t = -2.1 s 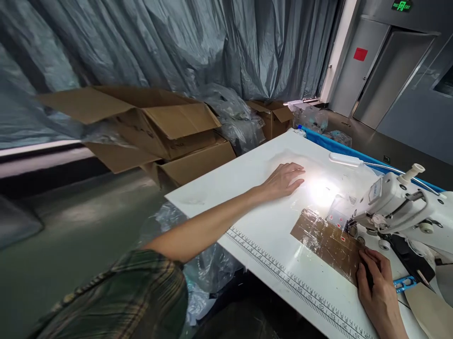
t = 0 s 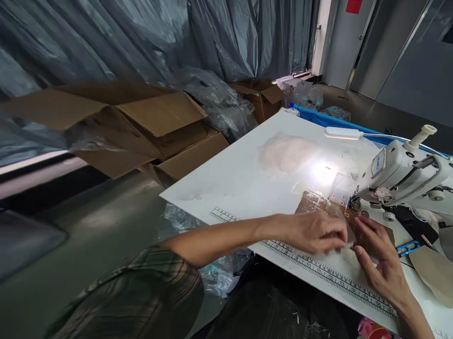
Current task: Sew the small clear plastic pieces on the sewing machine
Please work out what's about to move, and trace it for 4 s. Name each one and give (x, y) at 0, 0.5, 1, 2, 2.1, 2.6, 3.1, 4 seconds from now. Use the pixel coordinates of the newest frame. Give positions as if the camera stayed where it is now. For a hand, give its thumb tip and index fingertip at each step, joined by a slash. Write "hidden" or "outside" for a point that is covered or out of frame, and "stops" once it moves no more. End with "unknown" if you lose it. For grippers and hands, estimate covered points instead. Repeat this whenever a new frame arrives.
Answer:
small clear plastic piece: (341, 252) (333, 219) (333, 209) (337, 228) (336, 229) (336, 222) (333, 214) (340, 216)
left hand: (343, 244)/(342, 248) (324, 197)/(323, 199) (345, 179)/(347, 182) (340, 229)/(339, 230) (338, 227)/(339, 228) (340, 218)/(339, 218) (342, 202)/(338, 197) (337, 223)/(329, 227)
right hand: (357, 246)/(352, 220) (347, 234)/(341, 220) (366, 219)/(362, 220) (363, 223)/(356, 217) (358, 226)/(352, 218) (347, 230)/(345, 236) (342, 223)/(344, 231) (353, 225)/(342, 212)

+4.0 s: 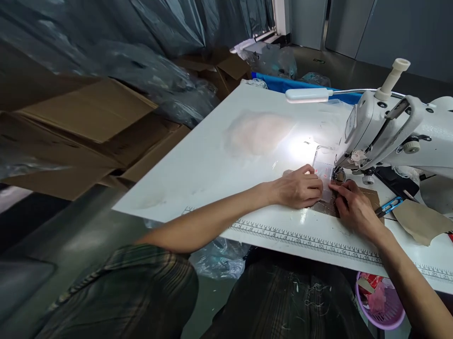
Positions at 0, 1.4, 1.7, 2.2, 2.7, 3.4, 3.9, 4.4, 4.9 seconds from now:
left hand: (322, 196)/(315, 201) (318, 191)/(315, 196) (318, 193)/(315, 198) (321, 195)/(320, 198) (322, 195)/(320, 198) (322, 201)/(325, 187) (320, 196)/(321, 187) (324, 198)/(327, 181) (322, 199)/(326, 182)
right hand: (338, 194)/(327, 185) (340, 191)/(330, 182) (338, 193)/(328, 184) (337, 196)/(327, 185) (337, 203)/(325, 191) (334, 206)/(324, 195) stops

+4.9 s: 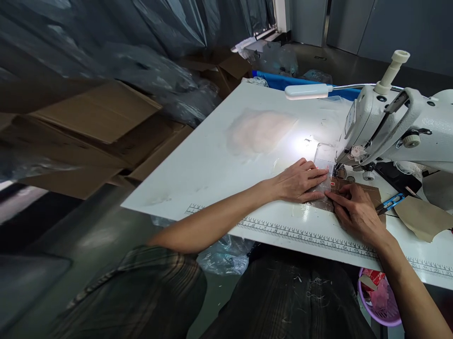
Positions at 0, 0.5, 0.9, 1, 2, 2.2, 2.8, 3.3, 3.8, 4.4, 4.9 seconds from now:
left hand: (323, 196)/(327, 179) (329, 182)/(327, 180) (329, 180)/(331, 175) (328, 180)/(332, 175) (326, 182)/(329, 177) (323, 188)/(325, 190) (322, 192)/(324, 193) (325, 189)/(323, 195) (322, 197)/(325, 194) (322, 195)/(327, 192) (324, 193)/(327, 184)
right hand: (334, 202)/(324, 192) (336, 198)/(326, 189) (337, 194)/(328, 185) (336, 194)/(328, 185) (337, 193)/(329, 184) (337, 193)/(329, 185) (338, 194)/(329, 185) (338, 193)/(329, 184) (338, 193)/(330, 184) (337, 192)/(330, 182) (338, 190)/(332, 178)

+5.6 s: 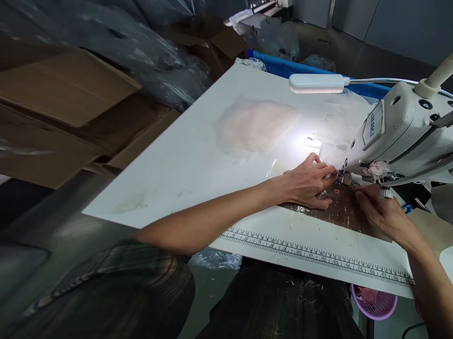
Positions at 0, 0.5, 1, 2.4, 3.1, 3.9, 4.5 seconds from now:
small clear plastic piece: (331, 183) (331, 181) (331, 179) (332, 174) (332, 157) hidden hidden
left hand: (330, 199)/(334, 181) (331, 199)/(335, 178) (334, 191)/(341, 173) (334, 191)/(343, 169) (332, 150)/(336, 150) (264, 139)/(262, 139) (269, 137)/(271, 140)

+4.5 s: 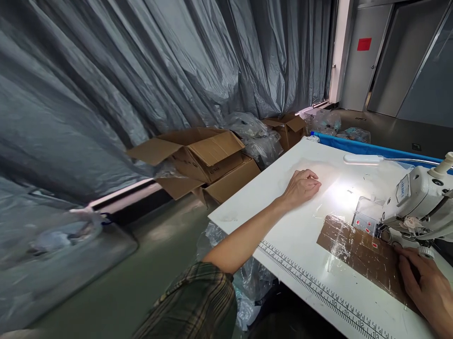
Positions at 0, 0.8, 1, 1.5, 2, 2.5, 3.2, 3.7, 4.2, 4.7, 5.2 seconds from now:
small clear plastic piece: (314, 185) (340, 227) (343, 224) (375, 258) (353, 240) (359, 234) (363, 245) (367, 250) (370, 249) stops
left hand: (319, 186)/(320, 188) (337, 206)/(337, 208) (347, 211)/(346, 210) (387, 251)/(382, 253) (364, 210)/(358, 211) (373, 204)/(373, 206) (371, 239)/(373, 229) (368, 250)/(372, 248) (364, 244)/(370, 246) (367, 242)/(368, 246) (369, 243)/(368, 244)
right hand: (398, 260)/(392, 249) (400, 255)/(392, 247) (401, 254)/(391, 250) (380, 268)/(370, 233) (373, 253)/(370, 253) (377, 240)/(374, 239) (380, 249)/(374, 245) (381, 252)/(373, 248) (389, 245)/(379, 238) (381, 250)/(371, 236) (381, 251)/(371, 236)

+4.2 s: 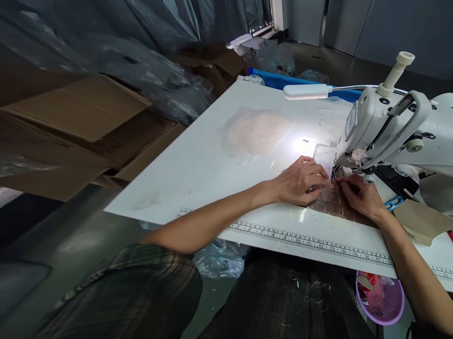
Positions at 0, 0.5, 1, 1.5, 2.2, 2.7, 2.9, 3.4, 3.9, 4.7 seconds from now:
left hand: (319, 189)/(325, 189) (322, 186)/(324, 189) (324, 187)/(324, 188) (325, 189)/(320, 191) (324, 190)/(318, 191) (322, 189)/(320, 187) (321, 180)/(321, 181) (323, 187)/(322, 181) (326, 181)/(328, 178) (327, 181)/(331, 177)
right hand: (341, 184)/(333, 181) (335, 190)/(327, 180) (335, 191)/(327, 180) (336, 190)/(328, 180) (342, 191)/(329, 184) (335, 199)/(324, 194) (335, 199)/(324, 194) (334, 199)/(324, 194) (335, 198)/(325, 189) (335, 196)/(327, 188)

